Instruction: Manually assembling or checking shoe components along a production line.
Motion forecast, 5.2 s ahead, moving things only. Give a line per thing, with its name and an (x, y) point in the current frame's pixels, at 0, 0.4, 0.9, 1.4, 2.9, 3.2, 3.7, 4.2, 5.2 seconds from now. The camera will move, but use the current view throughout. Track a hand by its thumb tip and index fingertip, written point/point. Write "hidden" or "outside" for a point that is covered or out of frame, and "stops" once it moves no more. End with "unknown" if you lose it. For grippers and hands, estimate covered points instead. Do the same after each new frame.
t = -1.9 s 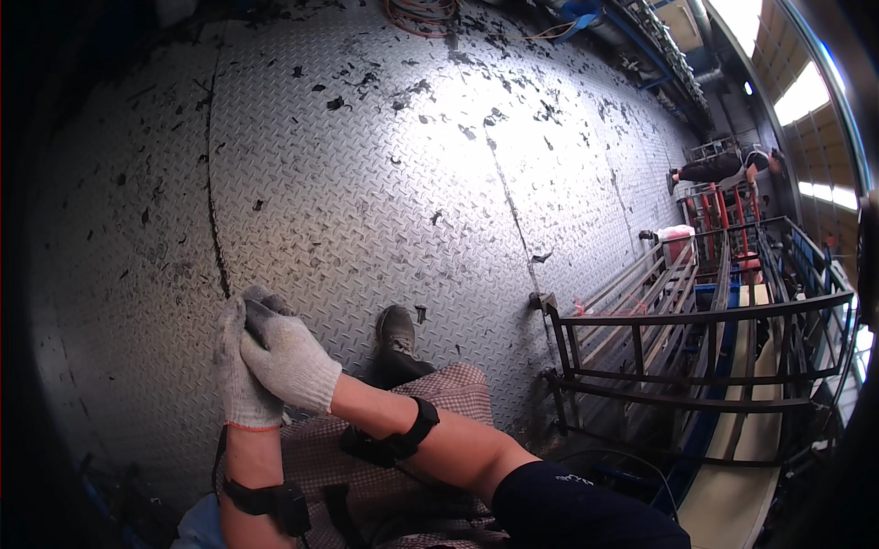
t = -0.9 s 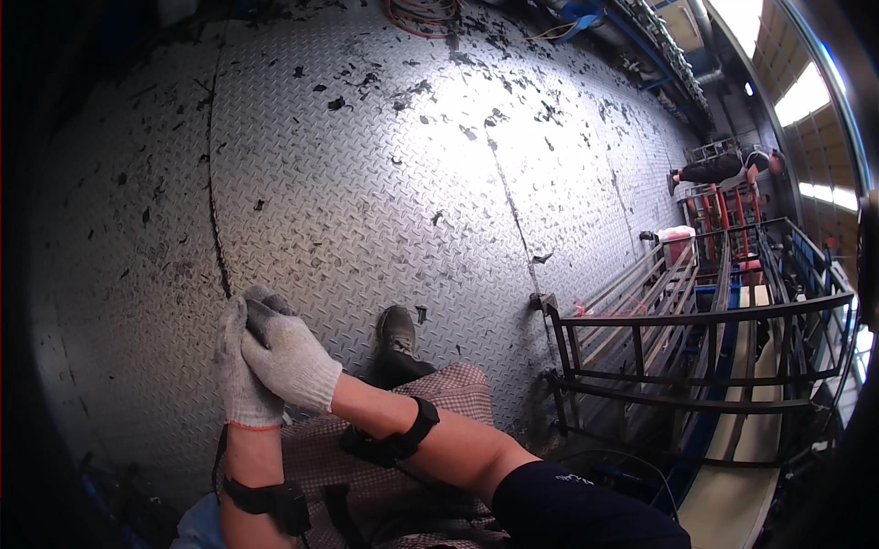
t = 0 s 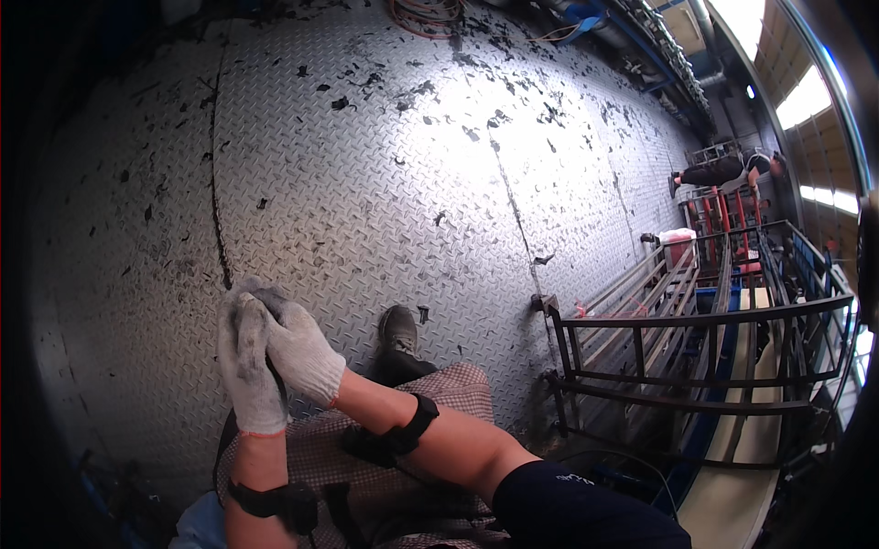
left hand: (246, 308)/(246, 283) (244, 307)/(249, 287) (229, 302)/(253, 286) stops
right hand: (249, 300)/(239, 302) (248, 304)/(238, 302) (243, 314)/(241, 307) stops

